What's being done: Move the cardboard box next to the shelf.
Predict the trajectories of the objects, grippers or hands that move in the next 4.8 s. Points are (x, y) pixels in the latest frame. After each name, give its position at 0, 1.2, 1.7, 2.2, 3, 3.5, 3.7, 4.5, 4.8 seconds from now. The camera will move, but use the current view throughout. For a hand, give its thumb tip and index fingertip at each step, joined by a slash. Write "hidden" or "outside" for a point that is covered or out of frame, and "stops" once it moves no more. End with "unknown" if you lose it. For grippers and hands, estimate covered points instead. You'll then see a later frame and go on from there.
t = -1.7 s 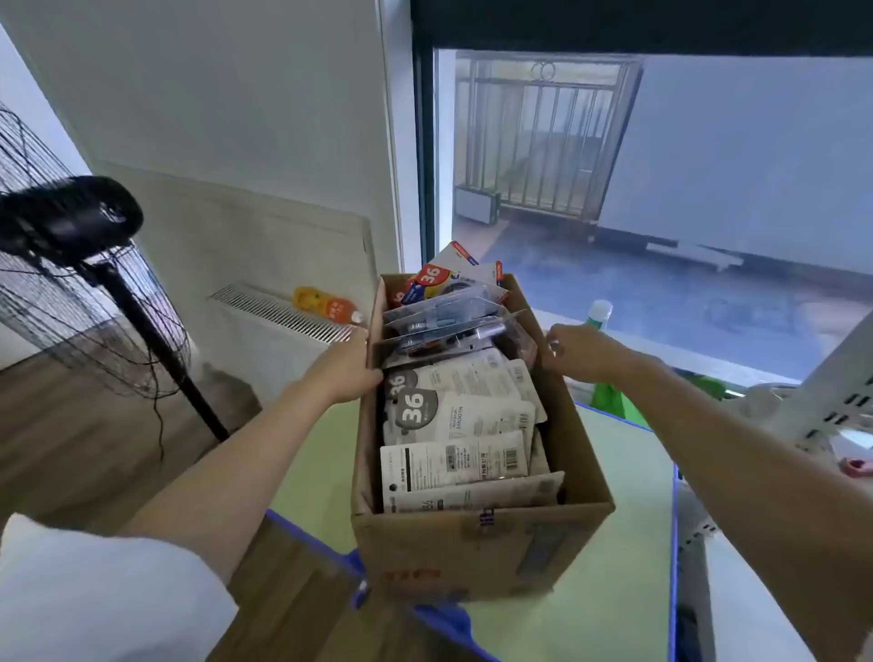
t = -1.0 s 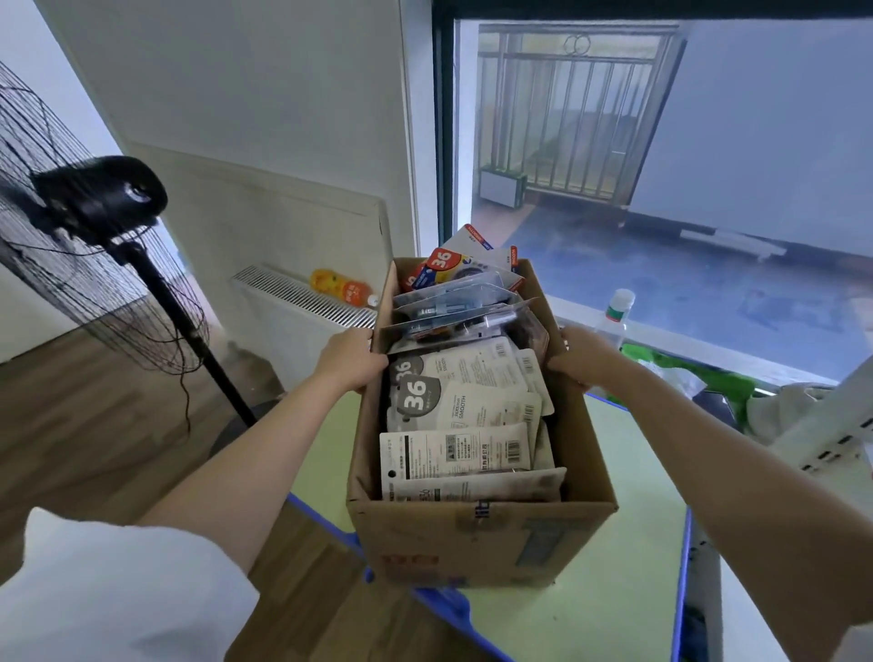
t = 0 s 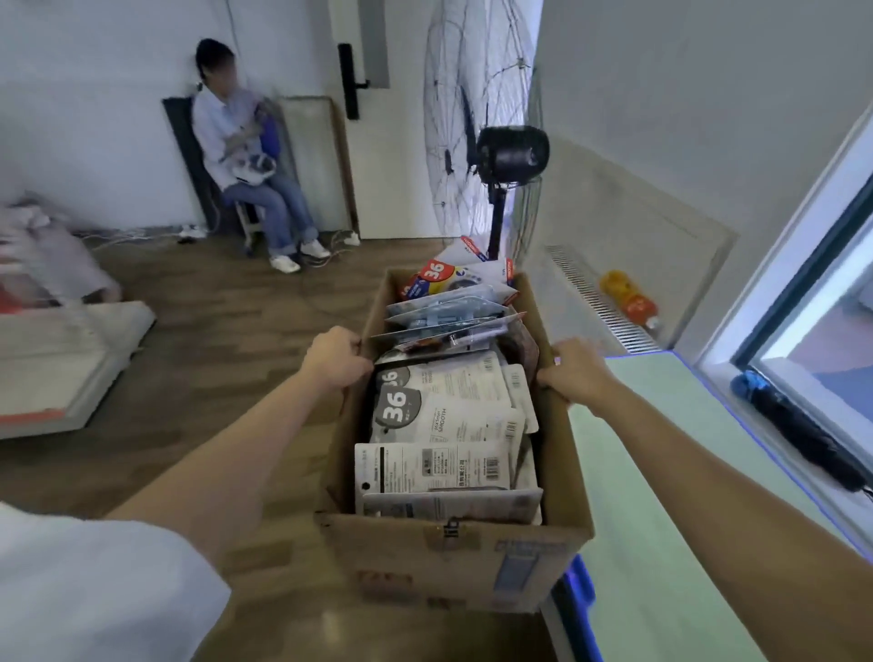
open cardboard box: (453, 444) outside outside outside outside outside outside outside outside
left hand: (368, 366)/(364, 366) outside outside outside outside outside outside outside outside
right hand: (549, 381)/(546, 386) outside outside outside outside outside outside outside outside

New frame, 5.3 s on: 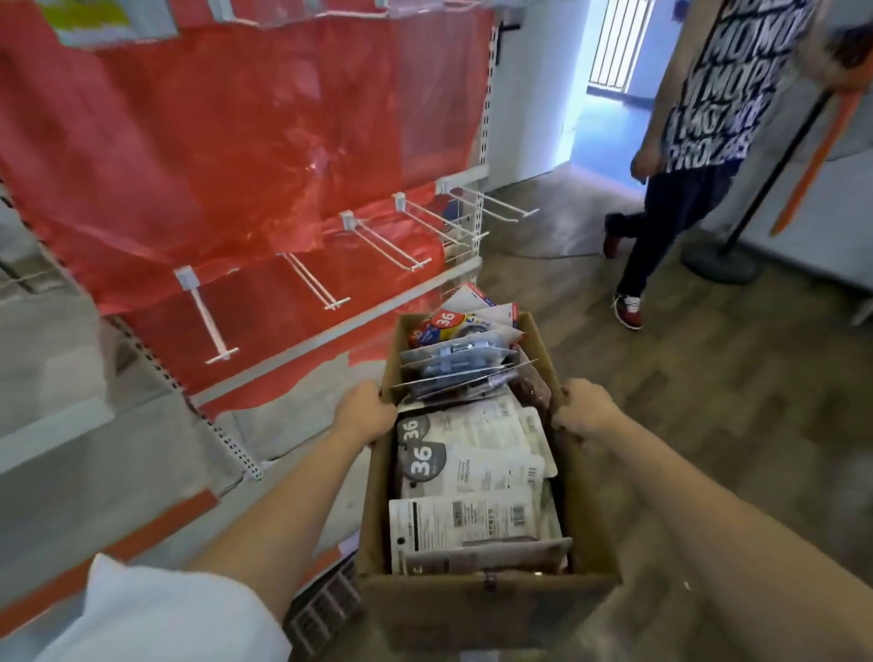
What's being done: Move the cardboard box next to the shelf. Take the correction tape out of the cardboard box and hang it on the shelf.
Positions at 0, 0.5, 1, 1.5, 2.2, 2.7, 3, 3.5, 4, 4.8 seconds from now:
open cardboard box: (482, 478) (525, 462) (550, 483) (538, 462) (531, 456) stops
correction tape pack with red 36 label: hidden hidden hidden hidden hidden hidden hidden (552, 414) (547, 417) (587, 423)
left hand: (385, 410)/(390, 412) (474, 367)/(475, 363) (519, 399)/(527, 389) (517, 406)/(525, 403) (510, 406)/(513, 401) (511, 416)/(512, 412) (515, 411)/(516, 405) (545, 400)/(543, 401) (548, 399)/(547, 399) (541, 403)/(542, 402)
right hand: (556, 417)/(557, 411) (591, 408)/(596, 400) (597, 458)/(607, 450) (578, 460)/(585, 456) (569, 464)/(582, 464) (575, 450)/(594, 447) (575, 449)/(594, 444) (567, 437)/(581, 431) (554, 426)/(552, 426) (586, 434)/(588, 431)

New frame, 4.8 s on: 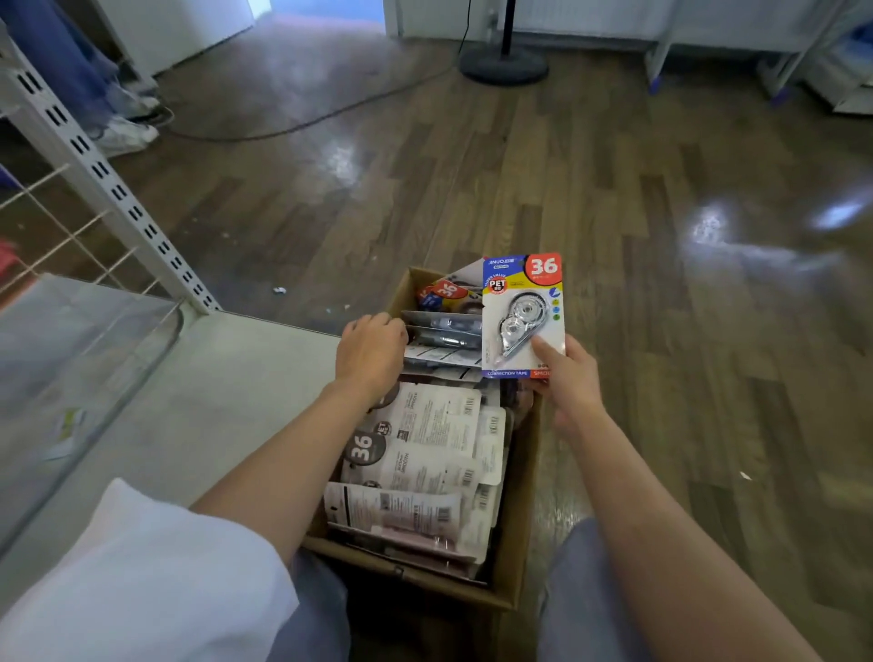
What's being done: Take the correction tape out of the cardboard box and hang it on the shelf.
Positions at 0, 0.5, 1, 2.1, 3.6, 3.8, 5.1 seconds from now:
correction tape pack with red 36 label: (522, 315) (524, 318) (510, 314) (431, 350) hidden hidden hidden
left hand: (404, 328)/(406, 325) (430, 353)/(434, 338) (357, 302)/(361, 321) (431, 344)/(432, 341) unknown
right hand: (534, 340)/(532, 330) (536, 341)/(534, 333) (520, 336)/(519, 330) (428, 375)/(453, 355) unknown

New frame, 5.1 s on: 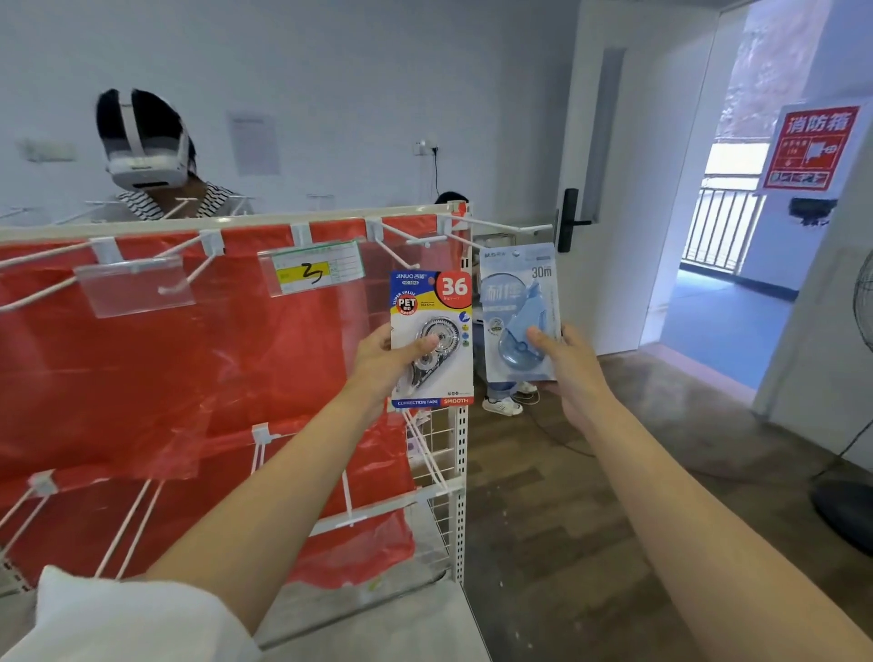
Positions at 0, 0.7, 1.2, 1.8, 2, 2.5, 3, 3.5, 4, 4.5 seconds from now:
correction tape pack with red 36 label: (431, 340) (422, 325) (422, 326) (410, 321) (401, 311) (386, 295) (377, 287) stops
light blue correction tape pack: (520, 313) (512, 313) (508, 313) (501, 311) (487, 304) (455, 286) (444, 277) stops
left hand: (435, 340)/(424, 327) (427, 325)/(416, 313) (425, 318)/(415, 310) (413, 343)/(406, 347) (404, 334)/(397, 342) (392, 316)/(377, 332) (383, 309)/(372, 317) (370, 335)/(357, 338) (424, 418)/(417, 413) (500, 575)/(491, 558)
right hand: (524, 329)/(534, 324) (514, 330)/(528, 322) (507, 327)/(522, 321) (492, 341)/(506, 328) (472, 335)/(484, 330) (450, 310)/(463, 306) (443, 296)/(464, 295) (456, 325)/(457, 322) (481, 391)/(486, 376) (548, 569)/(564, 552)

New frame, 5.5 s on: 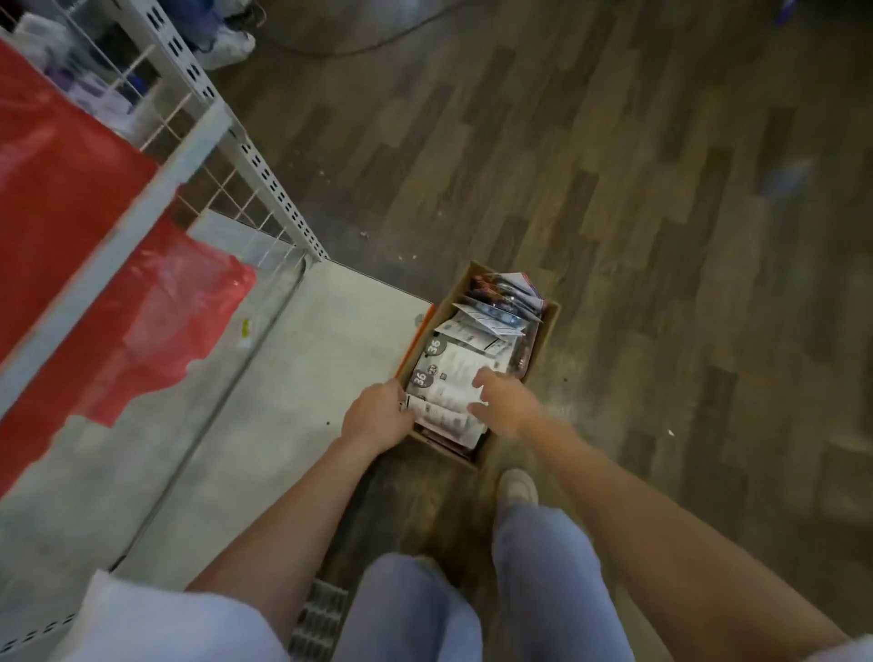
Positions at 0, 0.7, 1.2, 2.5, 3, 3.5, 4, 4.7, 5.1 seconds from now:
correction tape pack with red 36 label: (457, 364) (457, 364) (463, 345) (471, 330) (440, 344) (403, 339) (382, 342) (379, 352) (365, 293)
correction tape pack with red 36 label: (447, 393) (447, 393) (449, 385) (421, 361) (433, 363) (414, 355) (414, 359) (433, 350) (456, 299)
left hand: (408, 404)/(402, 399) (429, 380)/(422, 372) (442, 336)/(437, 328) (399, 340)/(401, 347) (407, 342)/(423, 347) (412, 348)/(412, 337) (398, 352)/(396, 344) (377, 346)/(371, 344) (360, 308)/(353, 290)
right hand: (472, 400)/(476, 380) (462, 343)/(462, 339) (463, 354)/(466, 346) (470, 339)/(468, 333) (440, 349)/(439, 345) (414, 386)/(410, 367) (419, 352)/(429, 346) (423, 359)/(432, 336) (436, 312)/(450, 282)

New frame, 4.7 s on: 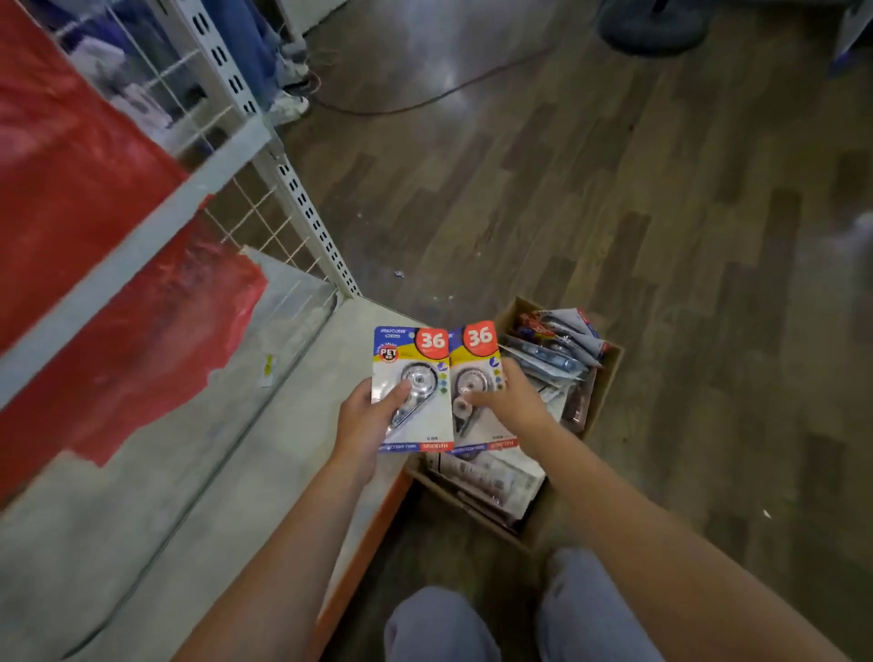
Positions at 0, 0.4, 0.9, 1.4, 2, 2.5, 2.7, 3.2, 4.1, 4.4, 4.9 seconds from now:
correction tape pack with red 36 label: (412, 389) (403, 291) hidden hidden hidden hidden hidden hidden hidden hidden hidden
correction tape pack with red 36 label: (480, 386) (546, 280) hidden hidden hidden hidden hidden hidden hidden hidden hidden
left hand: (411, 381)/(403, 378) (397, 306)/(389, 284) unknown
right hand: (466, 399)/(478, 371) (502, 317)/(520, 281) unknown

